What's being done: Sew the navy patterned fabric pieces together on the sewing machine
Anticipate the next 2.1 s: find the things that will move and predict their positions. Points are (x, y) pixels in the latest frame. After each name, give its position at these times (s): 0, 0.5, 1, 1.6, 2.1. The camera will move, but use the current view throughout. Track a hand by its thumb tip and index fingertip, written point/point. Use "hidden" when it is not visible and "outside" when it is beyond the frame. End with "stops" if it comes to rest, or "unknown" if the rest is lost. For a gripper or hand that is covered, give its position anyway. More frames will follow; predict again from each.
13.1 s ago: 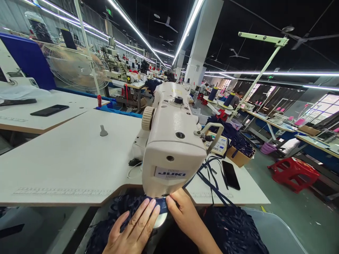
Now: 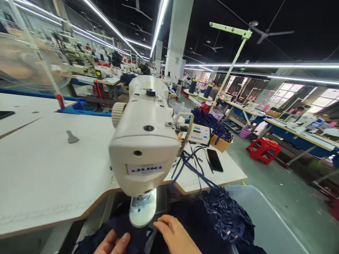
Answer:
navy patterned fabric piece: (140, 238) (134, 243) (143, 211) stops
right hand: outside/(152, 223) (150, 247)/(146, 234) (155, 207)/(156, 207) (157, 199)/(148, 193) (155, 194)/(148, 198)

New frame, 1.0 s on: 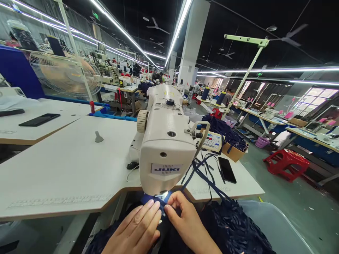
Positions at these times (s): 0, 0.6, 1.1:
left hand: (156, 234)/(159, 214) (149, 222)/(159, 207) (150, 220)/(158, 205)
right hand: (168, 208)/(168, 208) (169, 200)/(162, 194) (168, 196)/(162, 199)

